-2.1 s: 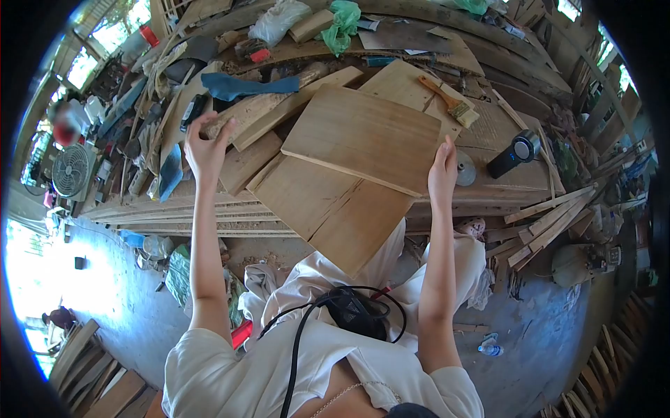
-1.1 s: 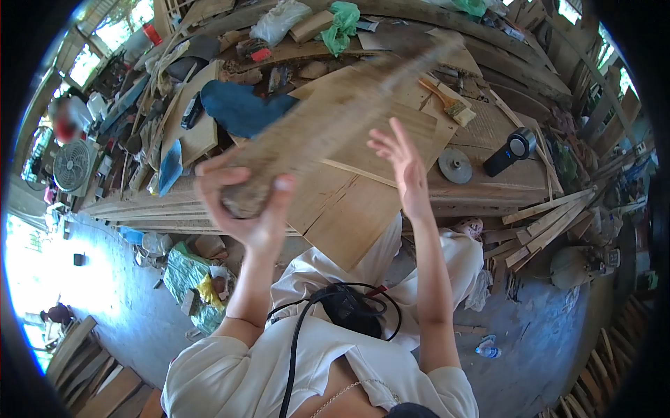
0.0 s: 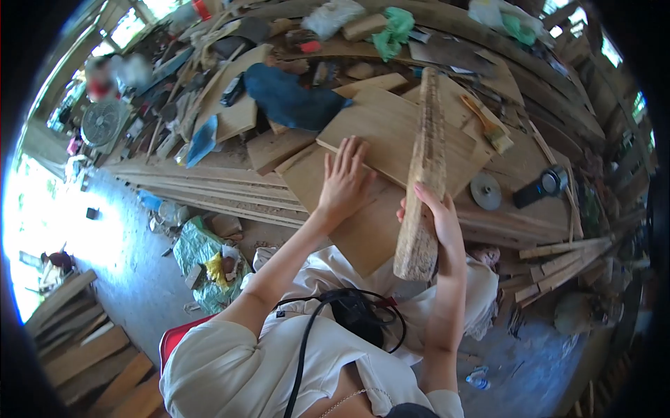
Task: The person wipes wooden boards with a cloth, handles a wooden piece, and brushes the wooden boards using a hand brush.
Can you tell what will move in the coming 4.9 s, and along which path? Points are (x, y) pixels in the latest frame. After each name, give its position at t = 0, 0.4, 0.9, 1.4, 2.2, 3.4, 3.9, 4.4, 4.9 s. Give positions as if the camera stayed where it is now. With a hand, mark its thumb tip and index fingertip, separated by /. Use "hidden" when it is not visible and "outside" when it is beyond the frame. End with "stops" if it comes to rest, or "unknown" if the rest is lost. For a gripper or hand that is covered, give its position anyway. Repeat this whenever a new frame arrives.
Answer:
long rough wooden stick: (427, 172) (422, 182) (411, 195) (417, 198) (427, 192) (405, 190) (418, 167) (363, 148) (321, 115)
left hand: (370, 173)/(363, 143) (365, 171)/(359, 142) (362, 173)/(360, 143) (362, 174)/(360, 143) (362, 172)/(360, 139) (357, 171)/(357, 137) (359, 160)/(355, 136) (329, 182)/(345, 147) (305, 161)/(285, 118)
right hand: (418, 184)/(413, 190) (409, 200)/(406, 206) (402, 215)/(398, 223) (414, 210)/(404, 220) (420, 207)/(416, 213) (398, 205)/(396, 210) (409, 190)/(408, 188) (338, 170)/(357, 161) (308, 115)/(322, 128)

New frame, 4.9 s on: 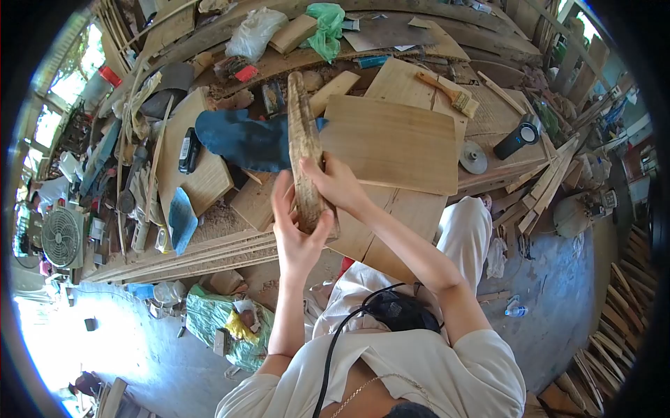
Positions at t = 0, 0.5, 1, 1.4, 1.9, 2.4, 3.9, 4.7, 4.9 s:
long rough wooden stick: (305, 148) (306, 134) (299, 139) stops
hand brush with orange handle: (450, 94) (442, 90) (446, 81) (430, 121) (447, 113) (439, 123) (436, 96) (412, 112) (368, 142)
left hand: (327, 211)/(284, 172) (298, 200)/(295, 162) (301, 187)/(296, 162) (379, 187)/(375, 158) (381, 187)/(375, 159) (380, 187)/(375, 159) (381, 187)/(372, 156) (382, 187)/(362, 152) (385, 188)/(350, 155)
right hand: (301, 157)/(312, 162) (423, 81)/(430, 80) (441, 90)/(448, 83) (436, 133)/(431, 130) (455, 118)/(454, 118) (451, 123)/(442, 123) (441, 103)/(439, 107) (424, 119)/(429, 116) (384, 153)/(388, 156)

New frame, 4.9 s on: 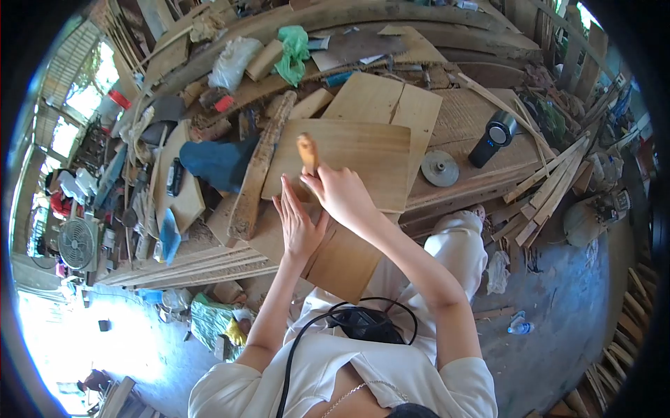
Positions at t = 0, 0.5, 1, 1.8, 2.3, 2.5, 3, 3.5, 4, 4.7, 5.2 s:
hand brush with orange handle: (309, 165) (415, 130) (380, 138) (414, 134) (374, 153) (404, 140) (384, 139) stops
left hand: (328, 208)/(284, 180) (327, 208)/(292, 177) (326, 209)/(289, 178) (327, 212)/(288, 178) (326, 211)/(288, 178) (320, 210)/(291, 178) (138, 383)/(93, 378) outside outside outside (219, 230)/(162, 187)
right hand: (305, 177)/(317, 179) (406, 133)/(416, 138) (374, 134)/(382, 142) (407, 128)/(411, 130) (366, 152)/(369, 153) (396, 139)/(401, 141) (374, 141)/(386, 146) (375, 143)/(383, 138) (379, 140)/(382, 134) (377, 142)/(383, 137) (379, 150)/(383, 144)

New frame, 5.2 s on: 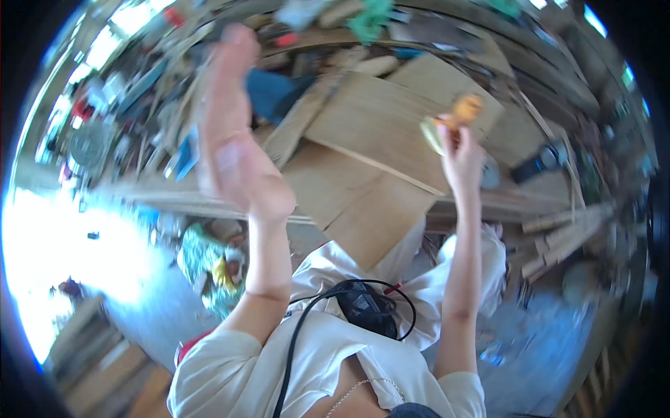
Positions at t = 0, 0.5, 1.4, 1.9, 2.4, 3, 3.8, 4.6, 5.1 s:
hand brush with orange handle: (450, 122) (420, 134) (451, 133) (432, 120) (336, 80) (368, 73) (374, 68) (410, 88) (405, 67)
left hand: (286, 122)/(233, 52) (418, 159)/(404, 151) (454, 160)/(442, 143) (411, 128)/(410, 119) (343, 93)/(335, 89) (368, 92)/(357, 86) (361, 79)/(360, 70) (393, 93)/(396, 79) (409, 84)/(395, 75)
right hand: (442, 126)/(445, 123) (455, 129)/(454, 135) (475, 136)/(464, 138) (483, 133)/(471, 132) (487, 133)/(475, 132) (486, 131)/(477, 131) (494, 139)/(487, 138) (481, 132)/(477, 130) (484, 133)/(478, 132)

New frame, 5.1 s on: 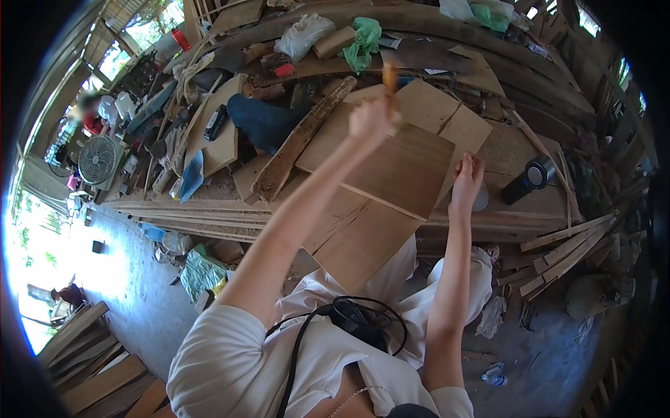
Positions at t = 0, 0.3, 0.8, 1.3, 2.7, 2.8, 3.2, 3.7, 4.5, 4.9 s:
hand brush with orange handle: (390, 96) (399, 109) (371, 92) (452, 146) (437, 155) (415, 148) (317, 131) (321, 133) (323, 133) (393, 155)
left hand: (394, 113)/(382, 104) (389, 118)/(392, 106) (371, 115)/(364, 108) (451, 166)/(443, 156) (432, 171)/(423, 160) (426, 166)/(413, 156) (334, 140)/(315, 129) (335, 143)/(312, 128) (337, 143)/(314, 131) (394, 166)/(382, 159)
right hand: (468, 155)/(463, 155) (462, 157)/(458, 158) (475, 157)/(469, 158) (485, 160)/(478, 159) (515, 198)/(541, 191) (511, 192)/(534, 189) (512, 181)/(518, 181) (511, 182)/(517, 184) (503, 191)/(513, 185) (528, 202)/(548, 199)

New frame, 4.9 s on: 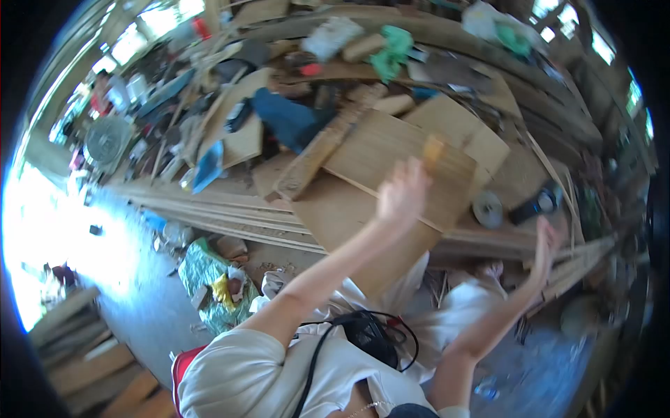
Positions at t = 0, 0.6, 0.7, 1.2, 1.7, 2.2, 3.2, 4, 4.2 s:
hand brush with orange handle: (425, 167) (428, 166) (467, 188) (384, 154) (345, 142) (436, 186) (331, 140) (419, 162) (474, 185)
left hand: (425, 178)/(414, 170) (414, 179)/(414, 164) (454, 200)/(452, 184) (376, 167)/(375, 153) (350, 152)/(339, 150) (444, 206)/(434, 200) (336, 148)/(325, 145) (405, 169)/(401, 158) (470, 204)/(464, 192)
right hand: (541, 222)/(558, 221) (470, 170)/(467, 170) (483, 175)/(477, 173) (481, 178)/(471, 179) (485, 181)/(478, 182) (482, 180)/(475, 181) (482, 179)/(475, 179) (491, 181)/(484, 180) (494, 183)/(488, 182)

